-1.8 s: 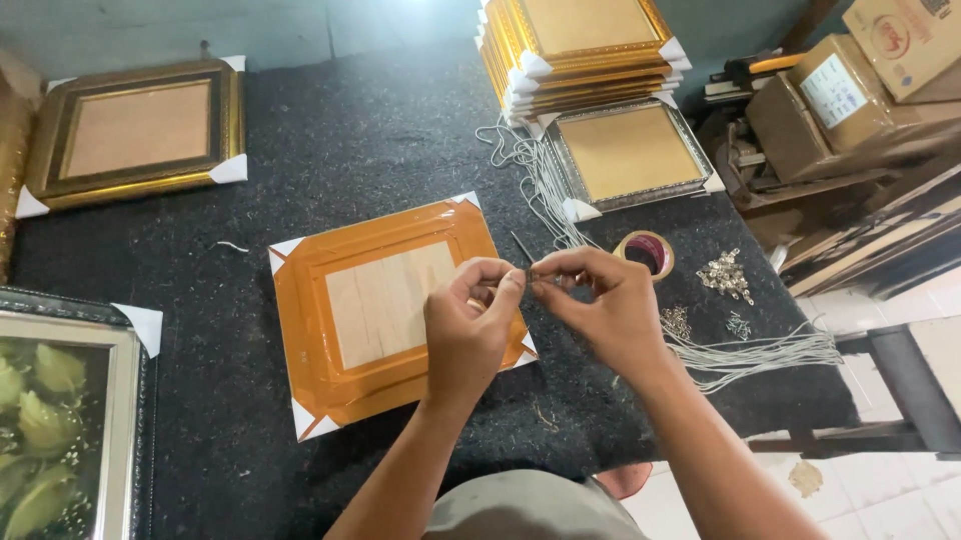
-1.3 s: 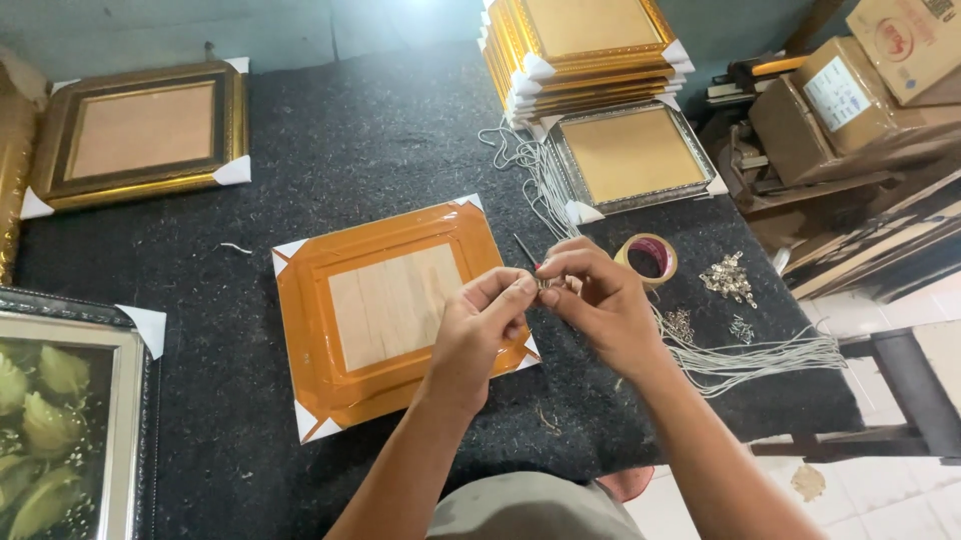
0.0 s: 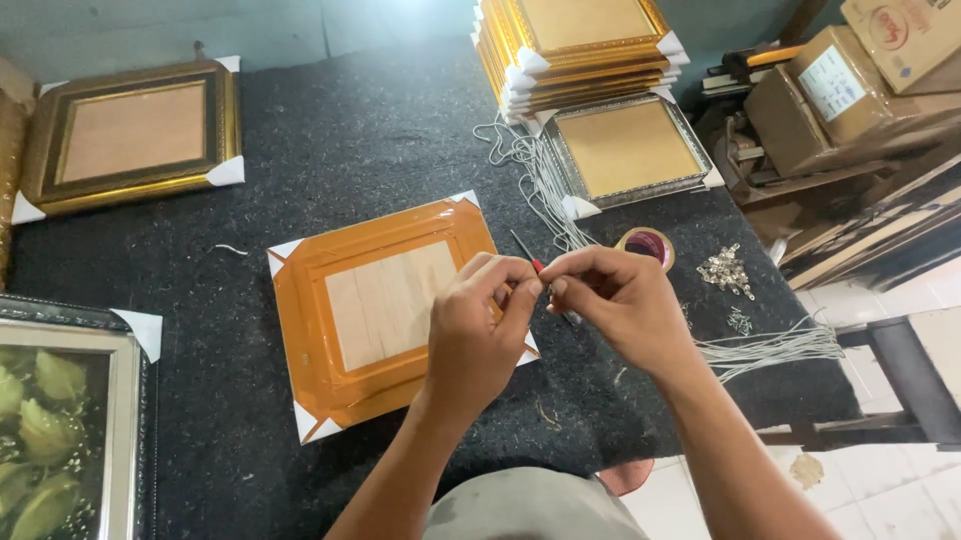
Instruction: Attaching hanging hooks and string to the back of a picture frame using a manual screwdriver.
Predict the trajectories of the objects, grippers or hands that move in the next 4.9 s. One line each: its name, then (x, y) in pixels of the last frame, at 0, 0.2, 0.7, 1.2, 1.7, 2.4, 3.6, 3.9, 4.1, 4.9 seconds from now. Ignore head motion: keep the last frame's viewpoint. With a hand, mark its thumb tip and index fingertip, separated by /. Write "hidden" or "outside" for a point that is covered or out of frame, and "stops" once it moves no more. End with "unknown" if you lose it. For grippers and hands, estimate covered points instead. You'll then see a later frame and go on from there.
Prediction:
small metal hanging hook: (545, 287) (547, 279) (549, 271) (543, 279) (545, 287) (537, 288) (542, 264) stops
left hand: (534, 277)/(543, 283) (532, 277)/(546, 285) (536, 268)/(544, 276) (528, 276)/(539, 284) (536, 284)/(546, 295) (524, 282)/(535, 289) (526, 261)/(532, 263) (526, 264)/(534, 268) (528, 268)/(533, 278) (528, 268)/(537, 270)
right hand: (551, 287)/(541, 273) (556, 280)/(548, 264) (555, 285)/(553, 263) (555, 285)/(541, 266) (560, 297)/(547, 282) (550, 292)/(558, 275) (559, 263)/(549, 228) (551, 276)/(555, 231) (550, 273)/(556, 236) (555, 264)/(582, 253)

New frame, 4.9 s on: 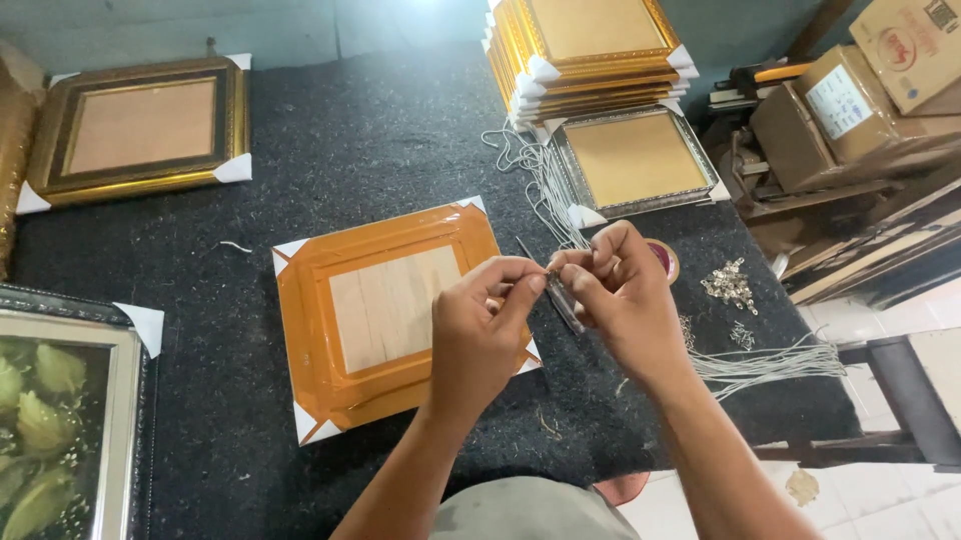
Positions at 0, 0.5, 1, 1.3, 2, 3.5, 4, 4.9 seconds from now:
small metal hanging hook: (550, 273) (545, 274) (549, 286) (550, 284) (555, 305) (640, 337) (611, 331) (598, 330)
left hand: (538, 276)/(547, 278) (530, 272)/(539, 286) (539, 280)/(545, 289) (538, 278)/(544, 287) (543, 304)/(548, 311) (629, 336)/(643, 345) (603, 330)/(610, 343) (596, 325)/(600, 335)
right hand: (564, 273)/(592, 263) (549, 292)/(558, 260) (543, 297)/(551, 281) (547, 293)/(557, 279) (555, 305)/(556, 301) (639, 341)/(657, 314) (611, 352)/(619, 324) (601, 339)/(591, 314)

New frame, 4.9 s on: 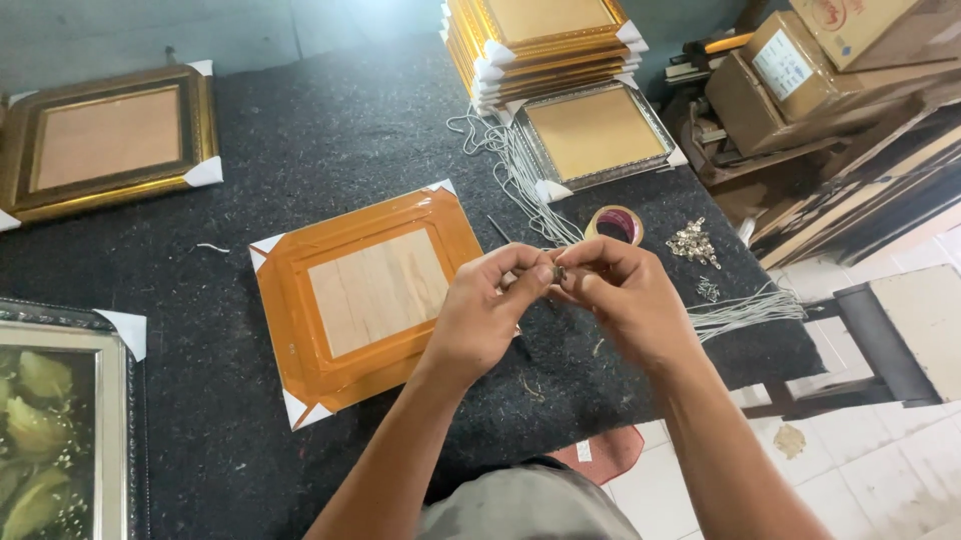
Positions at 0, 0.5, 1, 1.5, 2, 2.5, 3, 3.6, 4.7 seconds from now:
small metal hanging hook: (557, 273) (553, 273) (557, 264) (549, 274) (542, 269) (535, 256) (522, 248) (520, 247) (516, 239)
left hand: (554, 268)/(559, 278) (540, 271)/(546, 280) (546, 265)/(551, 273) (533, 280)/(538, 291) (531, 272)/(533, 283) (525, 261)/(525, 267) (512, 246)/(517, 255) (511, 242)/(516, 248) (504, 235)/(514, 242)
right hand: (561, 282)/(550, 261) (558, 272)/(552, 266) (563, 268)/(571, 239) (555, 276)/(578, 257) (530, 281)/(542, 257) (531, 258)/(539, 251) (518, 258)/(523, 246) (517, 257)/(529, 241) (513, 246)/(517, 232)

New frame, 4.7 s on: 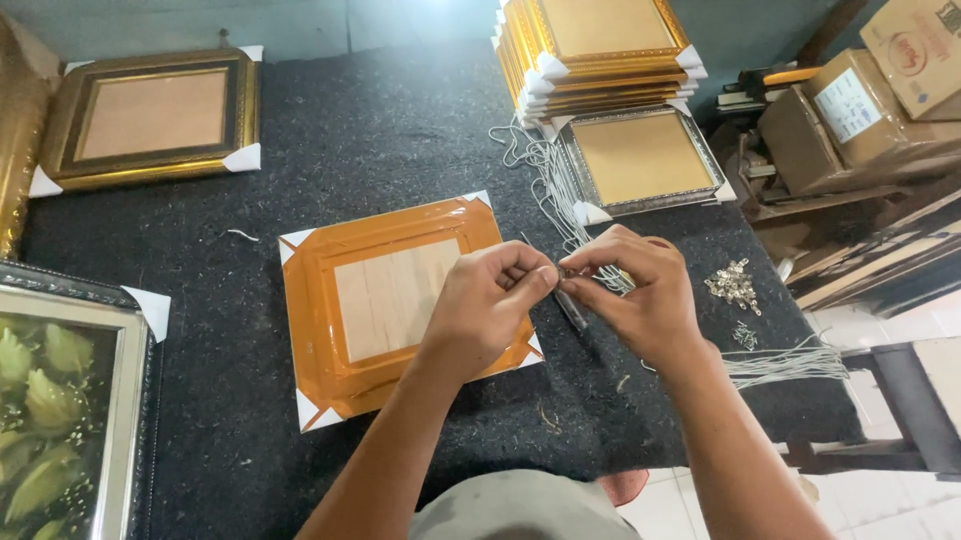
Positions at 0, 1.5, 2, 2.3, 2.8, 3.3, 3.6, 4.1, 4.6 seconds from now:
small metal hanging hook: (562, 274) (568, 274) (565, 279) (569, 274) (569, 269) (571, 266) (574, 266) (578, 275) (587, 268)
left hand: (550, 270)/(559, 278) (555, 268)/(562, 279) (557, 276)/(569, 284) (562, 271)/(571, 280) (559, 267)/(561, 264) (558, 264)/(562, 270) (561, 262)/(572, 276) (570, 268)/(582, 285) (577, 266)/(590, 277)
right hand: (557, 281)/(564, 268) (570, 289)/(574, 251) (558, 289)/(576, 248) (560, 284)/(574, 244) (565, 284)/(574, 253) (579, 270)/(576, 253) (573, 273)/(570, 257) (575, 286)/(573, 267) (588, 275)/(588, 260)

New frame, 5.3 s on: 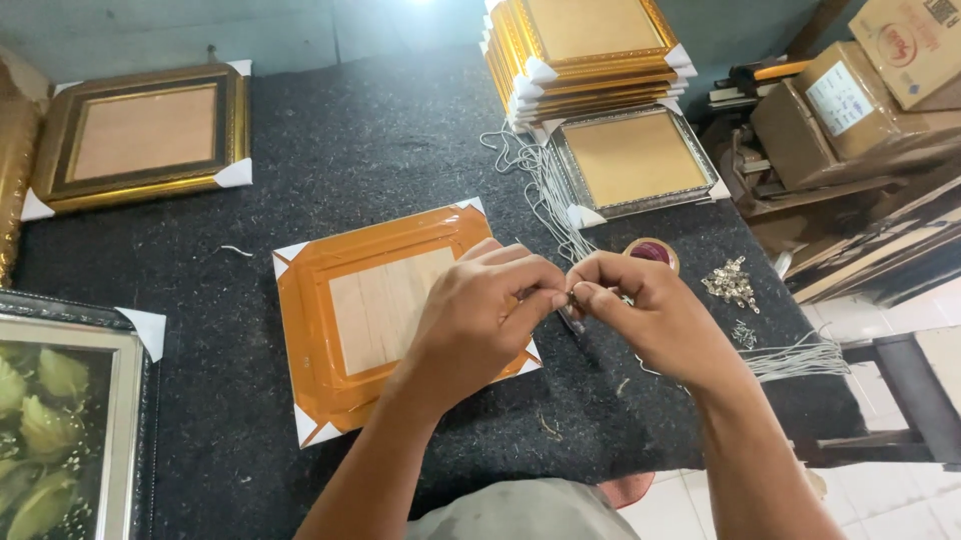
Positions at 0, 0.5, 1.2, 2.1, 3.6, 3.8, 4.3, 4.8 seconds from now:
small metal hanging hook: (569, 297) (569, 278) (608, 289) (688, 310) (597, 302) (562, 313) (541, 321) (545, 313)
small wire hanger ring: hidden hidden hidden hidden (610, 289) (582, 300) (551, 316) (552, 311)
left hand: (555, 286)/(569, 304) (554, 276)/(565, 294) (607, 290)/(608, 297) (686, 311)/(685, 315) (594, 306)/(594, 310) (558, 315)/(559, 315) (529, 324)/(536, 328) (538, 313)/(545, 321)
right hand: (574, 289)/(565, 307) (576, 268)/(564, 284) (631, 294)/(633, 281) (729, 324)/(721, 318) (626, 303)/(617, 284) (591, 313)/(581, 282) (559, 319)/(553, 305) (555, 323)/(552, 301)

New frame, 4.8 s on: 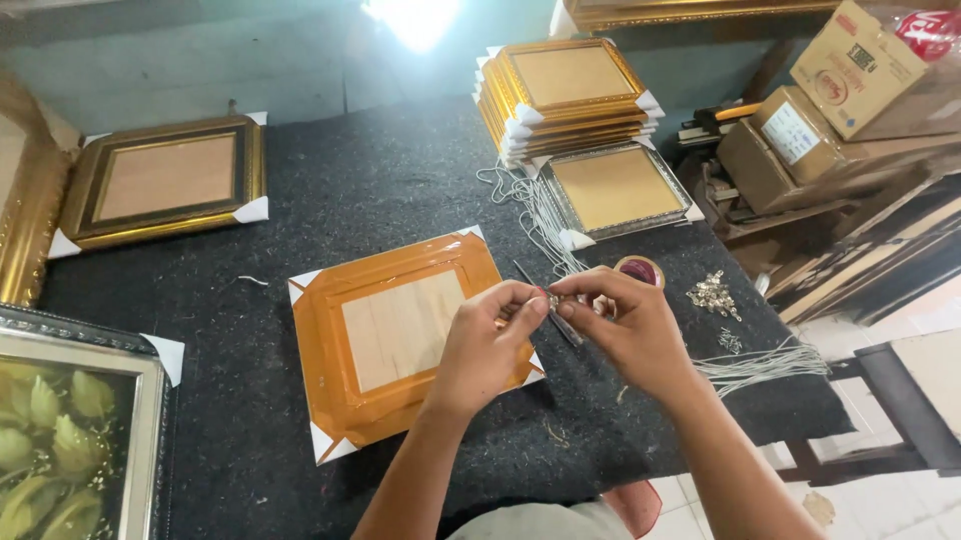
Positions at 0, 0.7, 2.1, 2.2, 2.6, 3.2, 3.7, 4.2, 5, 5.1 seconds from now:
small metal hanging hook: (550, 301) (547, 286) (550, 299) (552, 298) (556, 298) (586, 308) (675, 321) (708, 326) (692, 317) (695, 317)
small wire hanger ring: (556, 300) (555, 286) (558, 299) (560, 298) (563, 300) (593, 309) (678, 322) (712, 327) (701, 316) (704, 315)
left hand: (544, 300)/(550, 310) (537, 280)/(546, 292) (544, 296)/(543, 303) (544, 295)/(544, 301) (543, 293)/(544, 305) (574, 303)/(574, 316) (667, 319)/(663, 327) (703, 324)/(697, 334) (684, 320)/(676, 329) (686, 318)/(680, 326)
right hand: (559, 311)/(555, 292) (555, 303)/(549, 275) (548, 309)/(553, 291) (550, 307)/(554, 292) (547, 305)/(556, 295) (583, 313)/(590, 306) (679, 329)/(682, 318) (711, 332)/(711, 324) (702, 321)/(700, 313) (703, 321)/(701, 312)

